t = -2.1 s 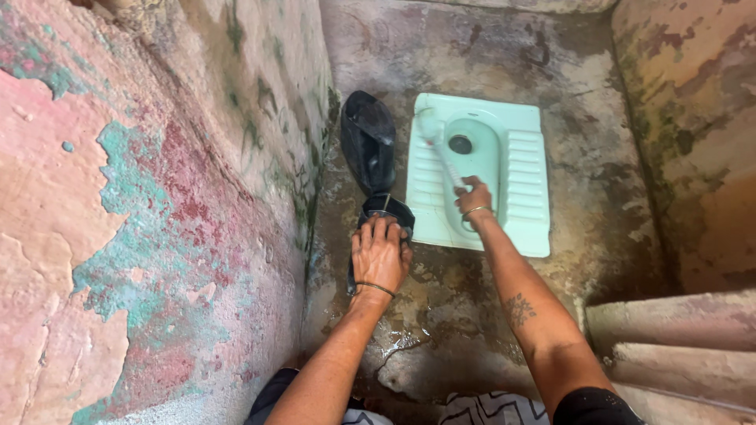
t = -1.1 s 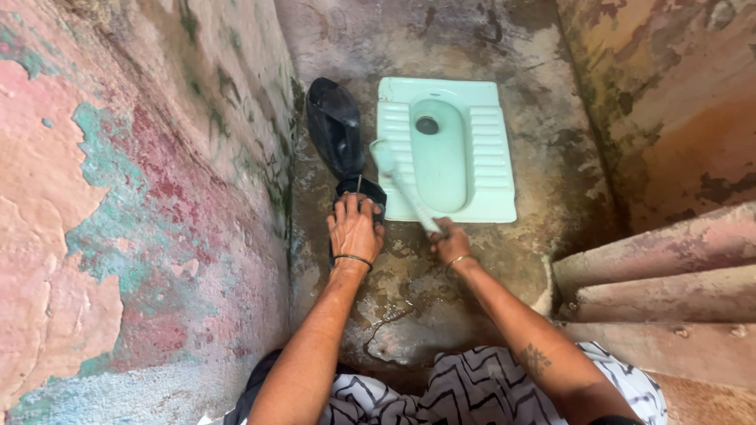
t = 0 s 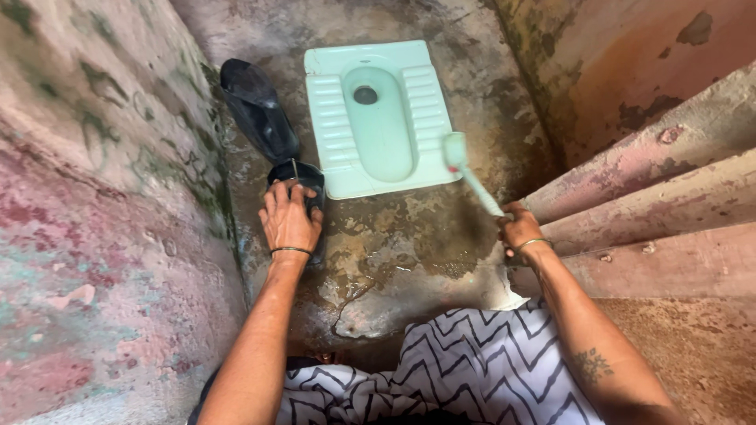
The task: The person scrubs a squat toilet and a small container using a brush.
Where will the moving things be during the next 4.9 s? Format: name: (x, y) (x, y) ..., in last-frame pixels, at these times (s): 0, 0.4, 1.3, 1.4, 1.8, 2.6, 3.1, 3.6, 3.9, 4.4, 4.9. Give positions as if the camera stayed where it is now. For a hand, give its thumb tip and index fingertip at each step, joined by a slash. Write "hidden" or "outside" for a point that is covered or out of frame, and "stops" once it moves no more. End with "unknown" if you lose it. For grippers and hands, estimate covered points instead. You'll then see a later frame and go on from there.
pale green toilet brush: (475, 185) (466, 181) (464, 174) (475, 173) (475, 171) (469, 172) (475, 171) (456, 177) (479, 172) (394, 199) (364, 203)
right hand: (498, 219)/(498, 211) (498, 215)/(495, 206) (494, 207)/(495, 199) (496, 206)/(498, 196) (498, 205)/(499, 198) (496, 206)/(496, 197) (497, 205)/(499, 196) (491, 209)/(489, 203) (504, 205)/(507, 194) (434, 243)/(427, 229) (398, 246)/(395, 229)

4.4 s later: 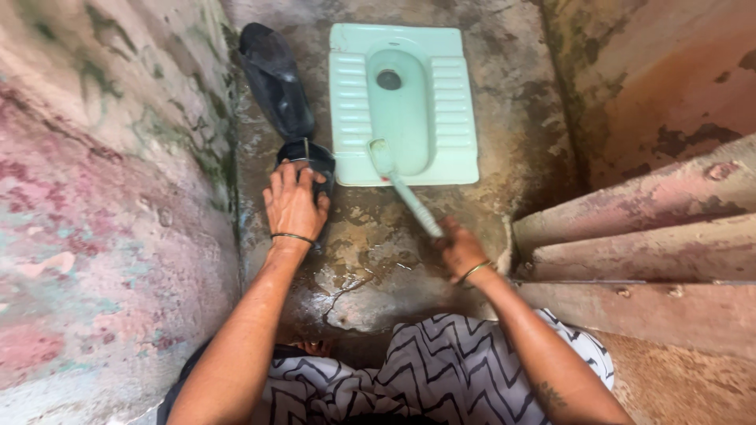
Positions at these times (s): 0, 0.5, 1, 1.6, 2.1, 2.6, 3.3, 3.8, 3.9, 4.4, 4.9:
pale green toilet brush: (405, 194) (373, 193) (364, 184) (385, 179) (353, 185) (352, 183) (371, 176) (382, 167) stops
right hand: (441, 245)/(436, 230) (403, 243)/(402, 225) (382, 232)/(384, 213) (386, 220)/(391, 201) (375, 229)/(373, 208) (375, 229)/(374, 208) (383, 223)/(386, 203) (389, 218)/(392, 195) stops

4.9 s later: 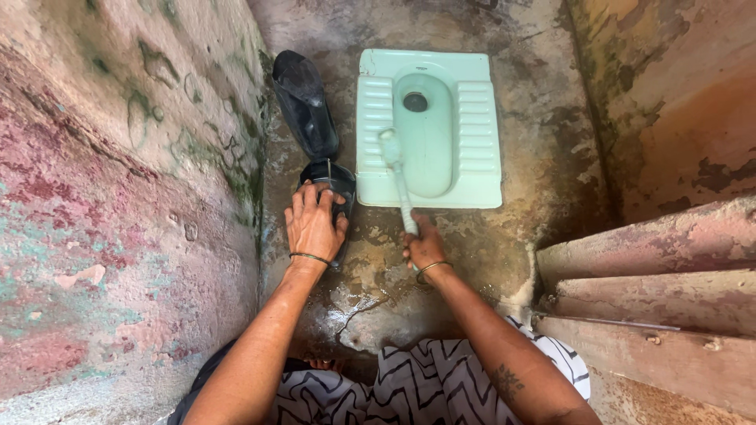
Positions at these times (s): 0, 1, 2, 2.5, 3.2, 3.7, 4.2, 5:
pale green toilet brush: (402, 185) (390, 186) (382, 215) (466, 220) (495, 218) (481, 204) stops
right hand: (407, 236)/(410, 213) (405, 235)/(406, 215) (403, 267)/(403, 247) (463, 257)/(473, 243) (480, 256)/(494, 243) (483, 248)/(491, 231) stops

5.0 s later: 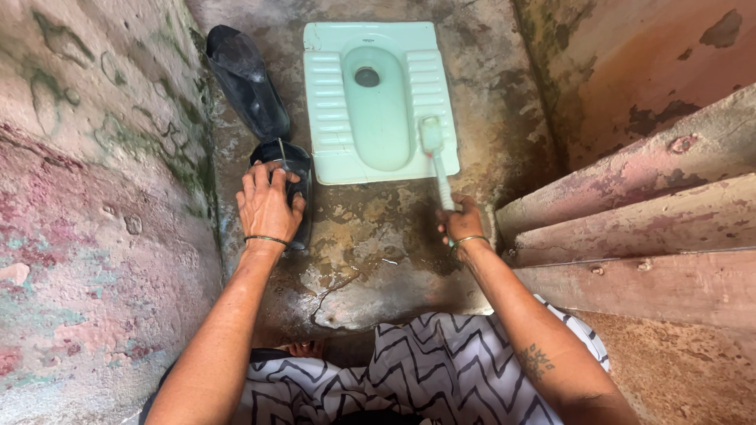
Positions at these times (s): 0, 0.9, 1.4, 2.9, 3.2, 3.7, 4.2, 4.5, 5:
pale green toilet brush: (439, 170) (445, 169) (455, 170) (433, 168) (456, 166) (446, 168) (440, 169) (457, 166) (460, 165)
right hand: (443, 213)/(452, 197) (452, 212)/(459, 194) (457, 210)/(462, 194) (445, 213)/(452, 197) (457, 208)/(465, 193) (452, 211)/(459, 197) (452, 212)/(457, 196) (459, 207)/(465, 193) (460, 208)/(466, 192)

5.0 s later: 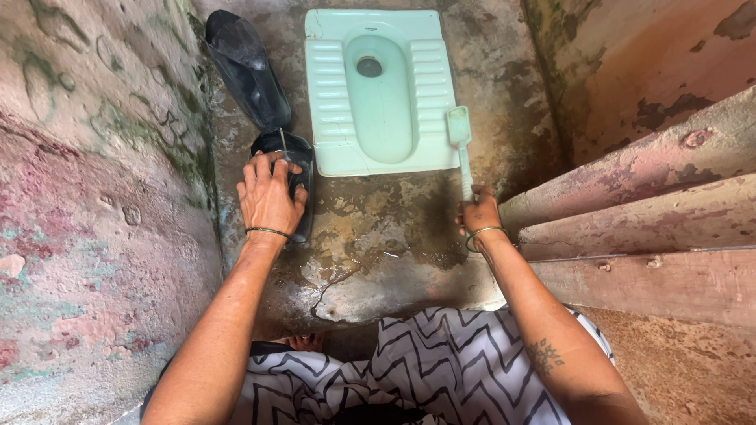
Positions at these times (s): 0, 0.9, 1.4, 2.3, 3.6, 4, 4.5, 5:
pale green toilet brush: (464, 159) (375, 187) (363, 172) (331, 175) (356, 150) stops
right hand: (463, 203)/(470, 187) (393, 245)/(397, 223) (377, 230)/(380, 211) (356, 225)/(357, 204) (360, 196)/(367, 182) stops

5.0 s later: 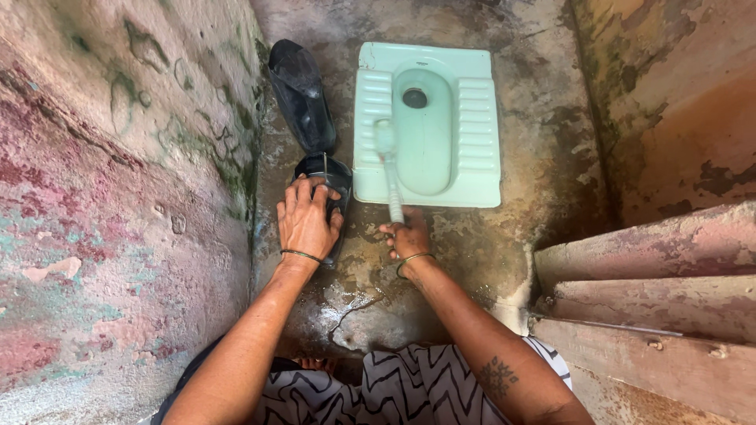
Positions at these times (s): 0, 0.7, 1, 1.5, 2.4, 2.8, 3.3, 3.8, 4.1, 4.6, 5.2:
right hand: (392, 226)/(399, 210) (392, 228)/(399, 212) (392, 228)/(396, 212) (395, 227)/(400, 213) (399, 227)/(407, 213) (404, 238)/(412, 217) (407, 237)/(411, 219) (408, 232)/(412, 216) stops

